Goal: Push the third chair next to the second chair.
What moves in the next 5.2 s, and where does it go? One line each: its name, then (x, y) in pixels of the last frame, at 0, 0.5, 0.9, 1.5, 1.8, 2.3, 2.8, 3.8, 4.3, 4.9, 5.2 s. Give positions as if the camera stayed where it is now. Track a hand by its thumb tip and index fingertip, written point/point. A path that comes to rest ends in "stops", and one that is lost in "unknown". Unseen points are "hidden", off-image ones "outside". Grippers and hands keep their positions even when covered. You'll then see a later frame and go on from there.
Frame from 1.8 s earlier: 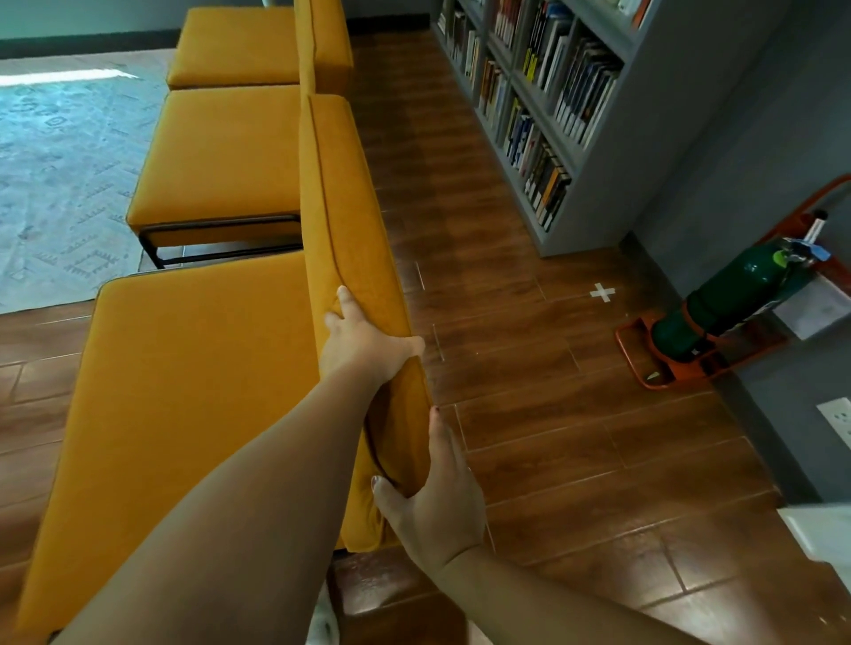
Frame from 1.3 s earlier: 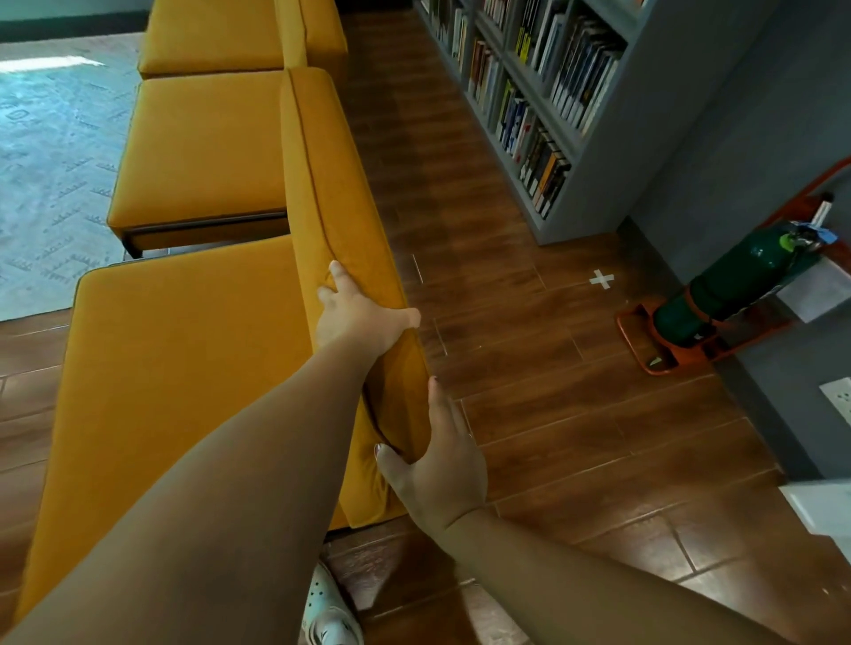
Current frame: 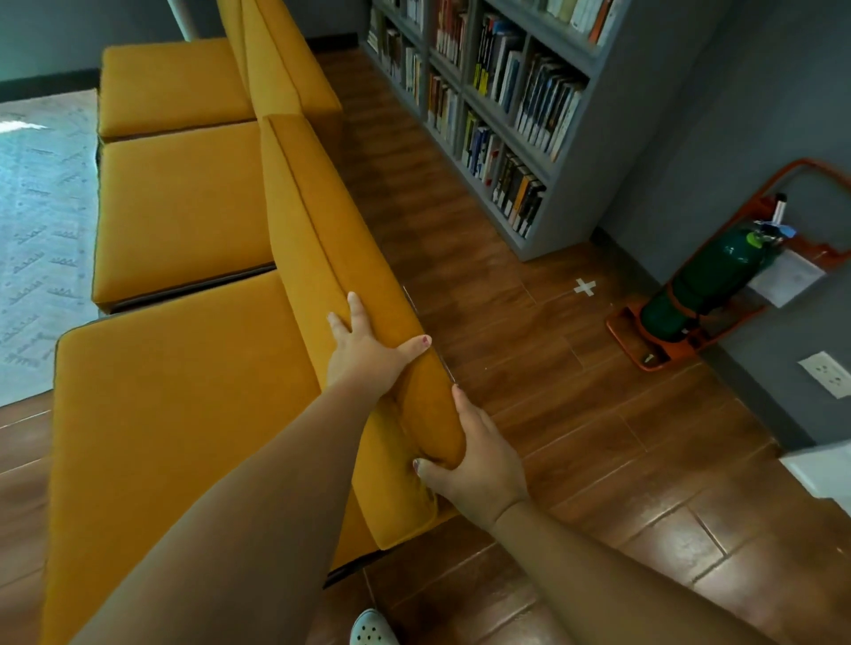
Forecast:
mustard yellow armless chair: (266, 379) (283, 378) (283, 378) (283, 378) (283, 378) (283, 378) (283, 378) (283, 378) (283, 378) (283, 378) (325, 351)
left hand: (428, 331)/(348, 287) (400, 386)/(364, 322) (291, 517)/(292, 422) outside outside outside outside (184, 136)/(226, 117) (280, 164)/(317, 136) (297, 169)/(340, 142) (299, 170)/(341, 129)
right hand: (405, 458)/(451, 376) (411, 465)/(482, 414) outside/(420, 549) outside outside outside outside/(10, 244) (221, 183)/(281, 203) (296, 210)/(353, 213) (321, 231)/(384, 213) (327, 231)/(390, 213)

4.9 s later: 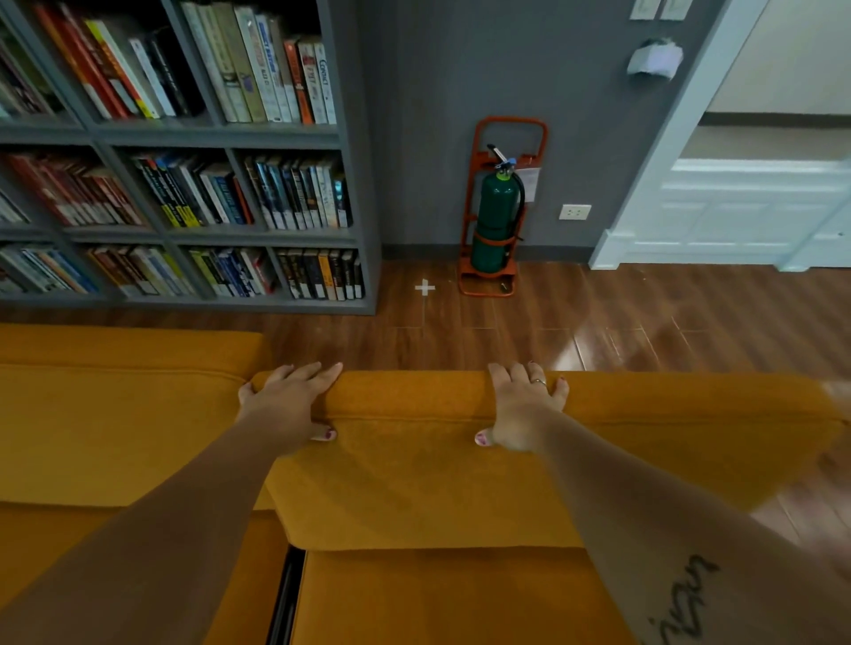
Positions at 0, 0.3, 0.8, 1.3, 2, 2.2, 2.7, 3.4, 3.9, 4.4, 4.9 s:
mustard yellow armless chair: (492, 539) (493, 533) (492, 525) (491, 517) (493, 516) (493, 514) (494, 510) (494, 511) (502, 542) stops
left hand: (335, 429)/(339, 357) (339, 427)/(316, 347) (348, 419)/(306, 350) (353, 409)/(307, 351) (355, 400)/(302, 344) (355, 402)/(303, 337) (345, 411)/(360, 325) (348, 401)/(357, 322) (380, 496)/(386, 418) outside unknown
right hand: (474, 434)/(491, 356) (474, 427)/(491, 351) (474, 413)/(492, 340) (475, 403)/(494, 333) (476, 398)/(494, 330) (477, 401)/(492, 330) (557, 345)/(585, 337) (574, 355)/(592, 335) (621, 477)/(635, 416) outside unknown

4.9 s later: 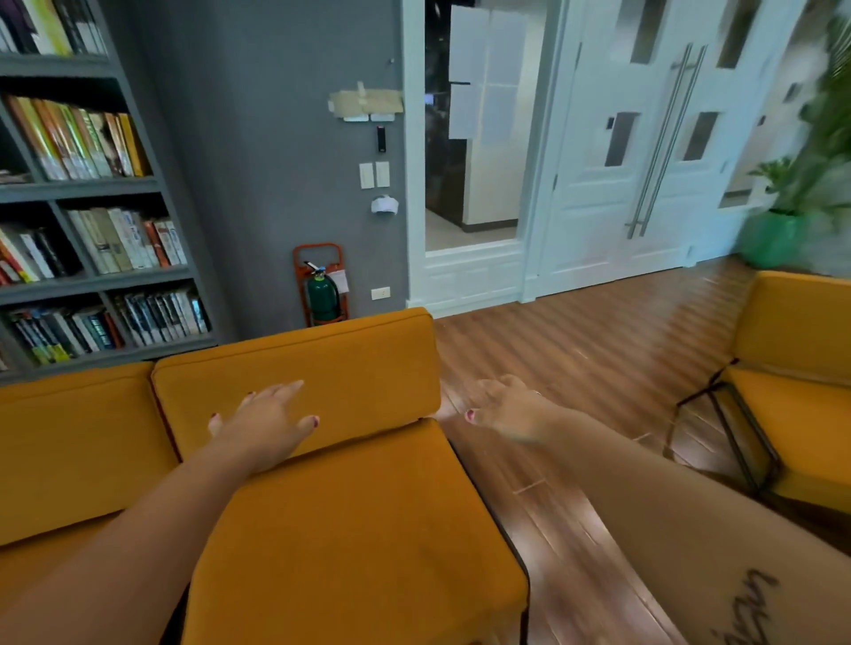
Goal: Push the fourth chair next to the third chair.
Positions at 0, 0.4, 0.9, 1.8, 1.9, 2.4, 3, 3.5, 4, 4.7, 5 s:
left hand: (317, 410)/(298, 373) (504, 411)/(472, 369) (784, 446)/(723, 405) outside outside outside outside outside outside outside outside
right hand: (463, 408)/(479, 376) (675, 438)/(669, 396) outside outside outside outside outside outside outside outside outside

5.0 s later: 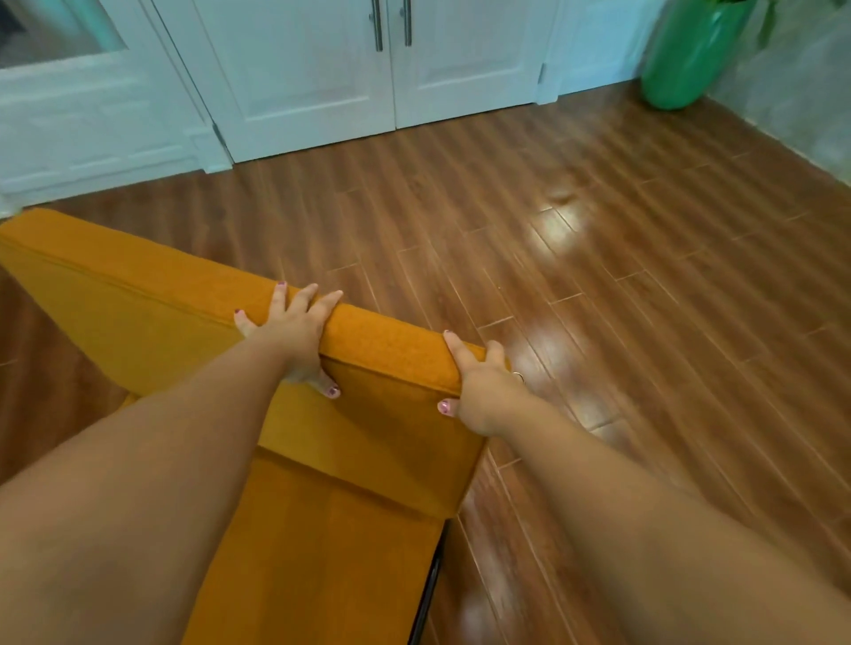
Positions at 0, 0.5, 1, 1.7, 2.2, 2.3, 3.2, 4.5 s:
mustard yellow armless chair: (286, 472) (295, 429) (314, 384) (306, 362) (306, 360) (305, 360) (283, 364) (282, 381)
left hand: (340, 394)/(337, 286) (353, 315)/(340, 228) (366, 251)/(343, 178) (367, 213)/(336, 147) (361, 205)/(325, 142) (358, 203)/(323, 141) (351, 187)/(312, 128) (332, 133)/(278, 175)
right hand: (442, 398)/(448, 327) (442, 306)/(443, 249) (441, 238)/(439, 189) (433, 188)/(427, 147) (427, 175)/(419, 135) (425, 173)/(417, 133) (415, 163)/(382, 125) (402, 147)/(364, 118)

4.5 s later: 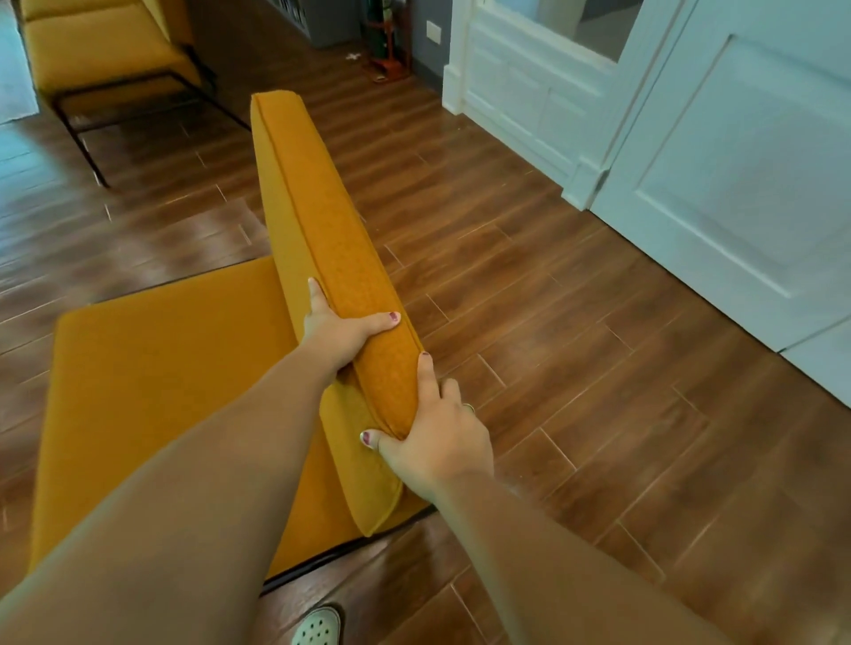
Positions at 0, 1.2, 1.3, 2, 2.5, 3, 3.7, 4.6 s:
mustard yellow armless chair: (259, 372) (239, 308) (237, 298) (219, 259) (206, 229) (196, 197) (180, 175) (166, 151)
left hand: (397, 310)/(304, 281) (358, 203)/(282, 189) (353, 192)/(278, 179) (321, 142)/(256, 136) (299, 110)/(239, 106) (280, 78)/(225, 79) (250, 53)/(203, 52) (223, 20)/(182, 22)
right hand: (360, 426)/(424, 343) (334, 273)/(380, 215) (328, 259)/(373, 203) (302, 196)/(340, 150) (282, 156)/(317, 115) (262, 116)/(294, 80) (235, 82)/(266, 52) (208, 44)/(237, 20)

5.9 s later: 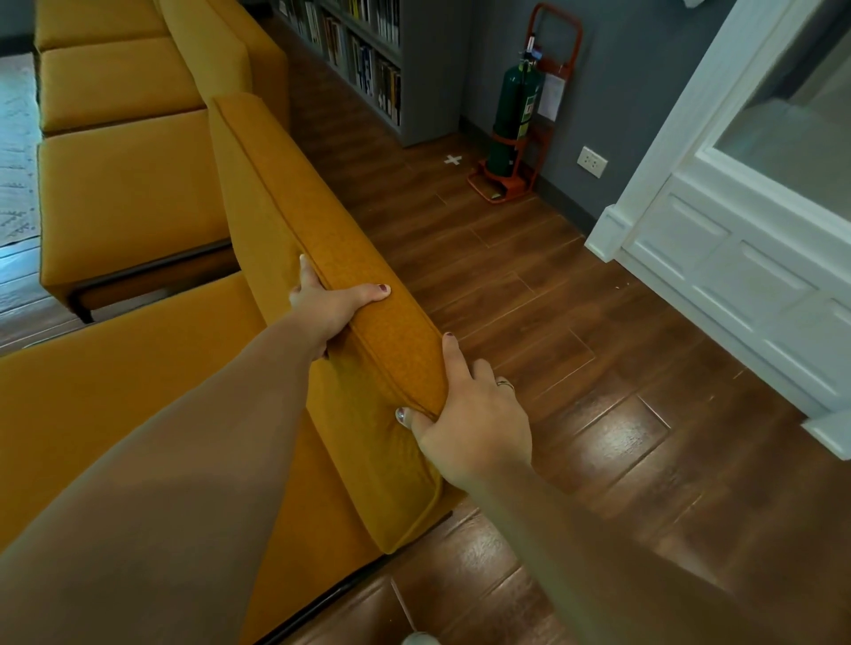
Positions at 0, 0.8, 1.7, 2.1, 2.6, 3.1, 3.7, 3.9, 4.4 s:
mustard yellow armless chair: (239, 392) (234, 340) (227, 357) stops
left hand: (386, 281)/(298, 258) (354, 230)/(278, 213) (326, 275)/(316, 239) (39, 334)/(67, 274) outside outside outside outside outside
right hand: (395, 399)/(449, 319) (354, 319)/(405, 255) (346, 336)/(416, 284) (197, 405)/(291, 356) outside outside outside outside outside

